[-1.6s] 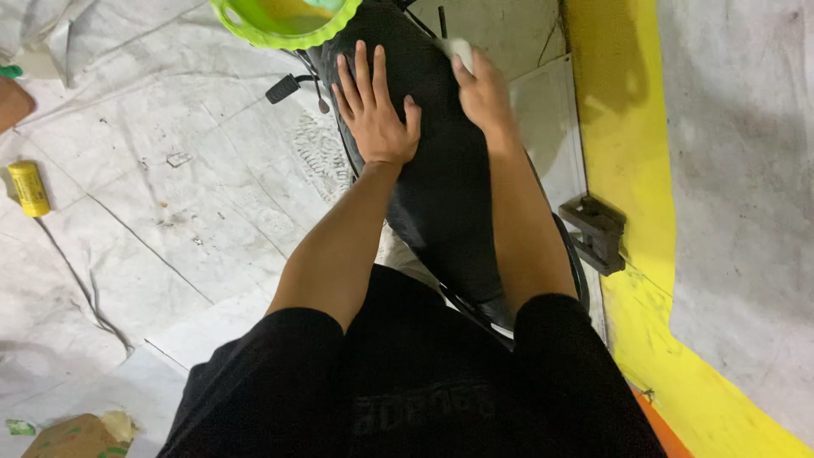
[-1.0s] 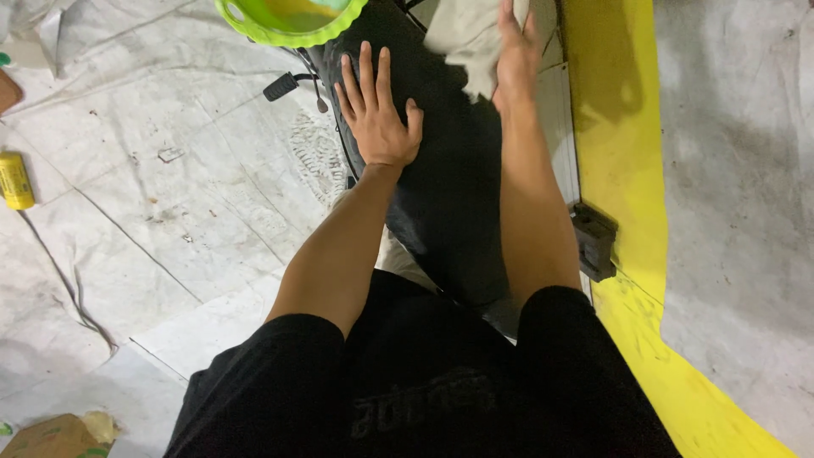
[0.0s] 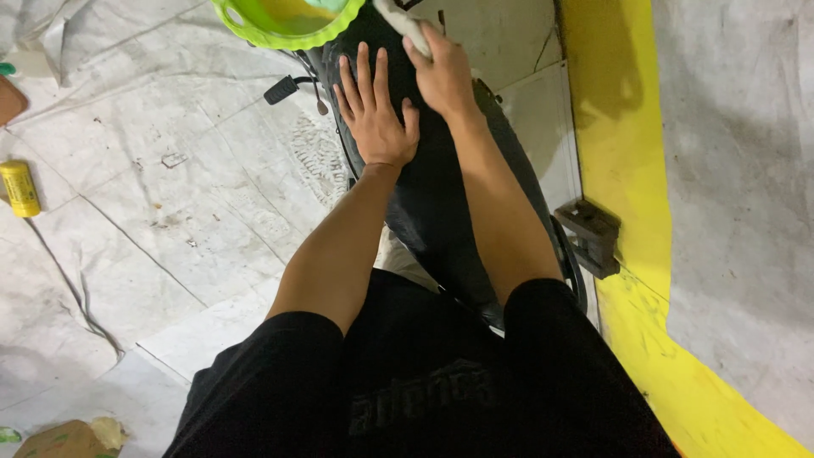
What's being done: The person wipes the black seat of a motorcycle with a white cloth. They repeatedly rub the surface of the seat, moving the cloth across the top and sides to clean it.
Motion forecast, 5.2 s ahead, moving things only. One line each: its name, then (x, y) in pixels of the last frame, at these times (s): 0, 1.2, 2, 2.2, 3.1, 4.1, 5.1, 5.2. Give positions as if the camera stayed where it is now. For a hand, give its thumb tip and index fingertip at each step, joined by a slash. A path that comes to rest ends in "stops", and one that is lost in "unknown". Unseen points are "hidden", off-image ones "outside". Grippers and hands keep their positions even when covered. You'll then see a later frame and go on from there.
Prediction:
white cloth: (404, 24) (472, 55) (473, 87) (486, 109) (434, 149) (421, 184) (470, 123) (503, 104)
left hand: (406, 102)/(379, 49) (402, 101)/(377, 49) (402, 103)/(379, 52) (401, 104)/(377, 52) (375, 91)/(355, 44) (374, 152)/(347, 110) (379, 157)/(354, 114) (379, 156)/(353, 114)
right hand: (406, 41)/(410, 36) (473, 66)/(476, 56) (473, 105)/(476, 98) (500, 112)/(497, 98) (421, 187)/(397, 163) (443, 183)/(437, 163) (500, 121)/(505, 107) (516, 110)/(508, 105)

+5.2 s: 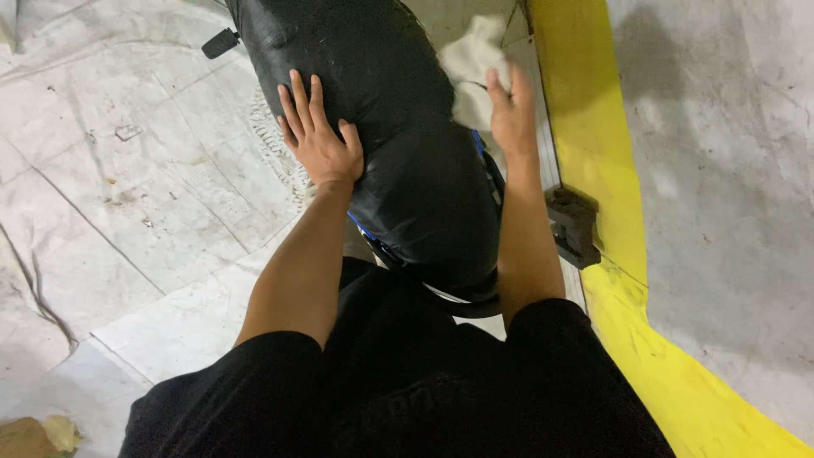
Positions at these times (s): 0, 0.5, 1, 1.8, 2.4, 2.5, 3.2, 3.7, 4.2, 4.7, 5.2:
white cloth: (476, 66) (386, 246) (443, 195) (502, 199) (480, 110) (494, 117) (528, 204) (507, 169) (500, 265) (476, 225) (546, 181)
left hand: (344, 123)/(313, 75) (344, 121)/(315, 74) (338, 123)/(313, 76) (339, 115)/(316, 75) (339, 116)/(315, 77) (340, 119)/(317, 79) (341, 114)/(318, 75) (344, 111)/(322, 70) (347, 100)/(320, 63) (333, 211)/(316, 193) (320, 206)/(337, 219)
right hand: (489, 71)/(482, 68) (404, 243)/(388, 232) (440, 231)/(422, 208) (505, 228)/(508, 206) (490, 121)/(488, 106) (507, 115)/(510, 97) (538, 212)/(546, 189) (517, 199)/(503, 174) (521, 270)/(512, 261) (453, 240)/(448, 225) (577, 180)/(574, 158)

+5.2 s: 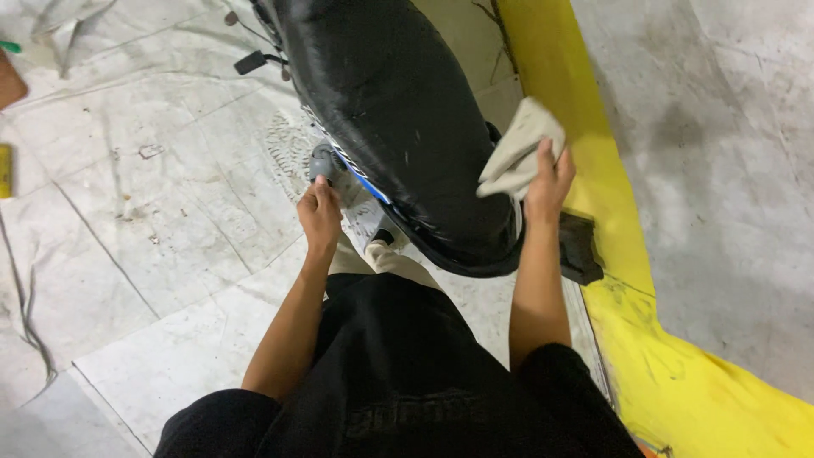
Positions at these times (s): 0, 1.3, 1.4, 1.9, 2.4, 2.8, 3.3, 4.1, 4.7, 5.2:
white cloth: (521, 149) (307, 72) (356, 18) (267, 48) (218, 2) outside outside outside outside (299, 87)
left hand: (321, 179)/(335, 195) (207, 27)/(241, 46) (204, 23)/(240, 44) (263, 39)/(277, 51) outside outside (273, 10)/outside (316, 31)/outside (311, 2)/outside (295, 107)/(303, 78)
right hand: (547, 142)/(543, 128) (327, 62)/(321, 46) (378, 8)/outside (278, 72)/(254, 40) (354, 22)/outside (358, 25)/outside (358, 27)/outside (360, 28)/outside (363, 25)/outside (364, 32)/outside

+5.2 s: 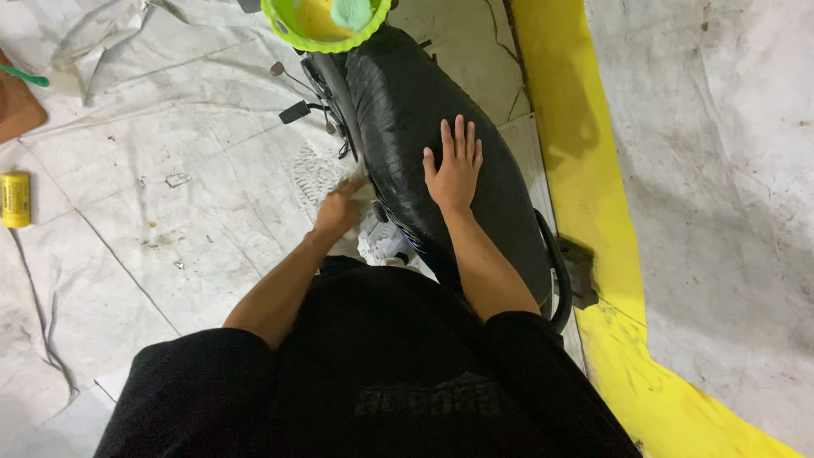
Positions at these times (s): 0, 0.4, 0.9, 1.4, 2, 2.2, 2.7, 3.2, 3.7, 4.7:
white cloth: (357, 184) (420, 79) (374, 131) (368, 154) (472, 147) (477, 106) (468, 101) (412, 159) (396, 186) (391, 118)
left hand: (352, 202)/(362, 176) (407, 121)/(445, 92) (364, 172)/(388, 143) (360, 170)/(363, 144) (408, 201)/(422, 178) (368, 185)/(373, 169) (344, 184)/(347, 170) (351, 182)/(358, 171) (362, 172)/(366, 162) (319, 177)/(323, 167)
right hand: (428, 151)/(445, 122) (431, 149)/(449, 123) (432, 150)/(447, 123) (417, 156)/(423, 138) (494, 135)/(487, 130) (465, 105)/(509, 80) (461, 109)/(470, 90) (429, 168)/(422, 144) (401, 198)/(385, 188) (409, 128)/(411, 103)

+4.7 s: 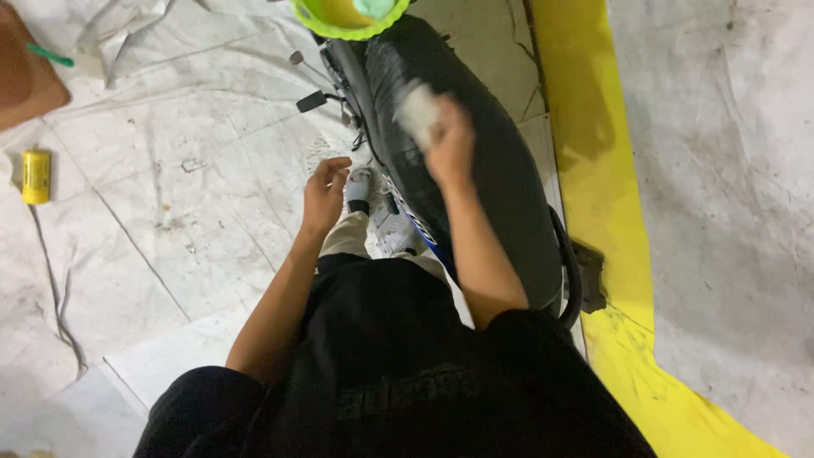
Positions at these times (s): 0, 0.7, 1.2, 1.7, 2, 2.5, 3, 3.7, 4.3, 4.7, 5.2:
white cloth: (417, 113) (402, 138) (358, 187) (341, 193) (381, 123) (444, 151) (448, 97) (530, 226) (450, 215) (452, 115) (502, 60)
left hand: (343, 170)/(346, 160) (329, 184)/(335, 173) (357, 195)/(366, 188) (340, 191)/(338, 184) (387, 149)/(378, 126) (435, 162)/(437, 134) (460, 108)/(459, 96) (504, 213)/(510, 201) (431, 136)/(441, 113) (433, 140)/(437, 115) (435, 143)/(436, 116)
right hand: (435, 124)/(439, 98) (425, 128)/(409, 117) (364, 203)/(353, 180) (491, 221)/(498, 197) (496, 222)/(501, 201) (498, 228)/(500, 208) (503, 234)/(504, 215) (518, 235)/(534, 209) (457, 233)/(458, 202) (450, 135)/(454, 110) (497, 70)/(502, 50)

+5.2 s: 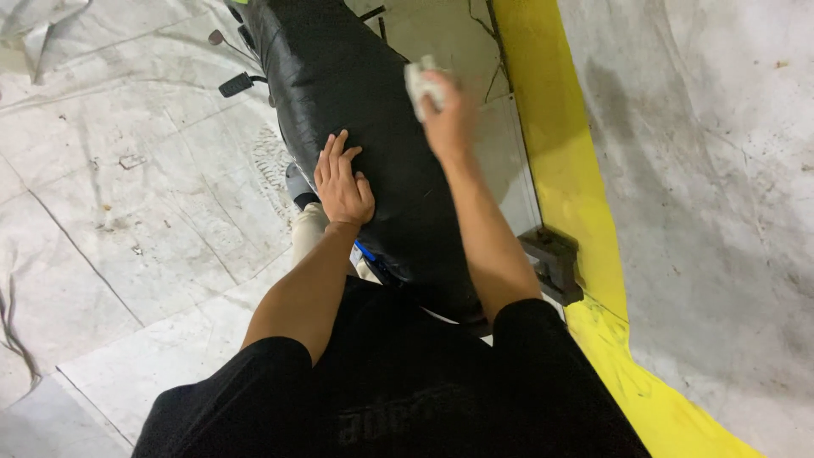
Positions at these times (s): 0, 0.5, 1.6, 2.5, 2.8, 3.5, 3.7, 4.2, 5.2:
white cloth: (424, 85) (459, 86) (369, 250) (444, 127) (381, 144) (307, 57) (258, 47) outside (474, 148)
left hand: (358, 175)/(357, 148) (358, 175)/(357, 147) (356, 180)/(358, 157) (354, 170)/(357, 145) (356, 167)/(357, 142) (371, 165)/(355, 135) (375, 163)/(354, 136) (371, 162)/(362, 131) (364, 171)/(362, 144)
right hand: (419, 96)/(423, 75) (457, 94)/(462, 75) (380, 269)/(373, 254) (432, 151)/(435, 132) (383, 175)/(378, 159) (302, 90)/(292, 64) (271, 79)/(253, 53) (343, 7)/outside (471, 144)/(472, 134)

